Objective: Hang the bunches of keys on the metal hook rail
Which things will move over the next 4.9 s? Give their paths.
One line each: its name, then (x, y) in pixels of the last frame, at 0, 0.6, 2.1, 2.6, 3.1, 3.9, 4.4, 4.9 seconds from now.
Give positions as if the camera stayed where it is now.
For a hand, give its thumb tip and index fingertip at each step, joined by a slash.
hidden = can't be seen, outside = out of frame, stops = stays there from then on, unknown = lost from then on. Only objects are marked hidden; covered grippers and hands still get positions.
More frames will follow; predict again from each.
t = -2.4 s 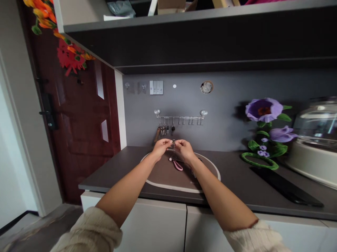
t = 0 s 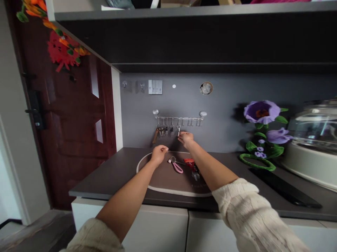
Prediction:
keys with pink loop strap: (176, 167) (176, 167) (171, 156) (173, 156) (176, 153) (186, 140) (184, 133) (183, 134)
left hand: (168, 149)/(168, 150) (169, 154)/(169, 154) (168, 145)/(168, 145) (170, 145)/(170, 144) (173, 145)/(172, 145) (178, 136)/(179, 137) (177, 145)/(179, 147) (176, 144)/(177, 145)
right hand: (180, 134)/(181, 132) (176, 149)/(175, 147) (172, 153)/(173, 152) (173, 148)/(173, 148) (175, 145)/(176, 147) (187, 133)/(187, 134) (186, 127)/(186, 126) (185, 128)/(184, 127)

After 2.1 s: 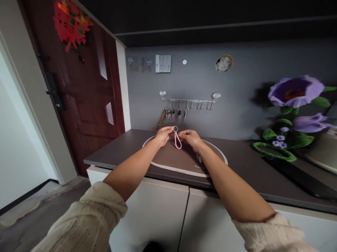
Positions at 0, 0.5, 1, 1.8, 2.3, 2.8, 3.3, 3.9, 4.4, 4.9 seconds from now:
keys with pink loop strap: (177, 139) (179, 138) (182, 135) (195, 123) (193, 116) (192, 118) stops
left hand: (174, 128)/(174, 128) (177, 128)/(177, 127) (179, 128)/(179, 128) (186, 119)/(186, 120) (185, 128)/(186, 131) (183, 127)/(185, 129) (182, 127)/(184, 130) (183, 129)/(184, 131) (186, 134)/(187, 134) (194, 146)/(196, 145)
right hand: (179, 135)/(179, 135) (179, 130)/(180, 131) (182, 128)/(182, 129) (196, 116)/(196, 117) (195, 111)/(195, 109) (194, 112)/(194, 111) (194, 112)/(193, 113) (194, 117)/(194, 118) (199, 125)/(198, 124) (198, 139)/(198, 139)

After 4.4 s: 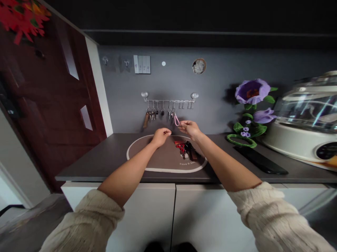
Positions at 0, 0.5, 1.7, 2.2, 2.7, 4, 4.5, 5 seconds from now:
keys with red strap: (182, 150) (182, 150) (179, 146) (177, 143) (178, 142) (185, 128) (183, 115) (181, 113)
left hand: (170, 133)/(172, 133) (178, 144)/(180, 143) (175, 138)/(176, 138) (176, 134)/(176, 134) (178, 133)/(177, 133) (177, 133)/(177, 134) (175, 131)/(176, 133) (174, 131)/(175, 133)
right hand: (181, 124)/(180, 123) (182, 137)/(182, 137) (180, 138)/(179, 139) (178, 136)/(178, 136) (179, 135)/(180, 135) (186, 120)/(188, 121) (183, 111)/(183, 110) (182, 108)/(182, 108)

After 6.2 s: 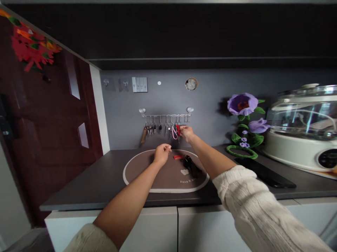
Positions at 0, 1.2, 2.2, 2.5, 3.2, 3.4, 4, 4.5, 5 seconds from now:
black fob keys with brown strap: (189, 165) (189, 165) (188, 165) (188, 164) (188, 162) (186, 162) (184, 158) (184, 145) (182, 132)
left hand: (171, 146)/(172, 147) (175, 155)/(177, 155) (179, 155)/(181, 155) (181, 154)/(182, 154) (185, 152)/(183, 153) (183, 150)/(181, 151) (181, 147)/(180, 147) (176, 147)/(177, 148) (175, 148)/(177, 149)
right hand: (180, 129)/(180, 128) (185, 158)/(187, 159) (184, 157)/(185, 158) (185, 153)/(186, 154) (186, 149)/(185, 151) (185, 151)/(185, 151) (185, 147)/(185, 148) (186, 133)/(187, 135) (183, 123)/(184, 124)

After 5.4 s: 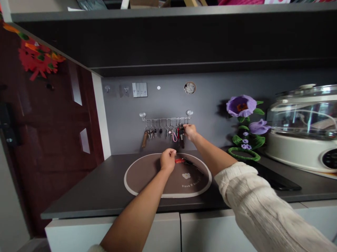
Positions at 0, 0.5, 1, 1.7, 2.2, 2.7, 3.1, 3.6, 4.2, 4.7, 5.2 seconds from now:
keys with thin black strap: (191, 164) (191, 164) (191, 164) (191, 164) (191, 164) (192, 165) (189, 163) (184, 161) (183, 160) (190, 150) (189, 135)
left hand: (175, 151)/(176, 152) (175, 151)/(176, 152) (176, 152)/(177, 153) (178, 159)/(179, 158) (178, 162)/(180, 161) (178, 161)/(180, 160) (180, 159)/(181, 158) (180, 153)/(180, 154) (179, 152)/(179, 153) (180, 153)/(180, 154) (178, 154)/(179, 156)
right hand: (183, 126)/(183, 126) (182, 128)/(182, 129) (185, 133)/(184, 133) (186, 157)/(187, 159) (183, 160)/(185, 161) (183, 159)/(184, 160) (183, 155)/(184, 157) (183, 153)/(184, 153) (184, 153)/(185, 155) (190, 142)/(191, 144) (188, 127)/(189, 128)

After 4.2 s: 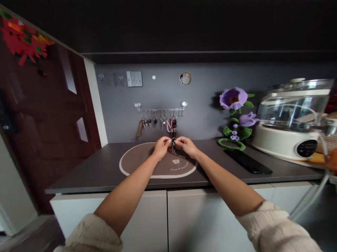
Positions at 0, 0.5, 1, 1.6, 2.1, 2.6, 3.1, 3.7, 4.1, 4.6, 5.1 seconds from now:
keys with thin black strap: (174, 147) (180, 138) (180, 124) stops
right hand: (175, 141)/(177, 143) (181, 131)/(183, 134) (182, 117)/(182, 119) (181, 116)/(182, 117) (181, 119)/(180, 119) (182, 124)/(182, 125) (178, 142)/(178, 141) (177, 147)/(177, 147) (176, 143)/(176, 146) (174, 141)/(173, 142) (173, 138)/(174, 138)

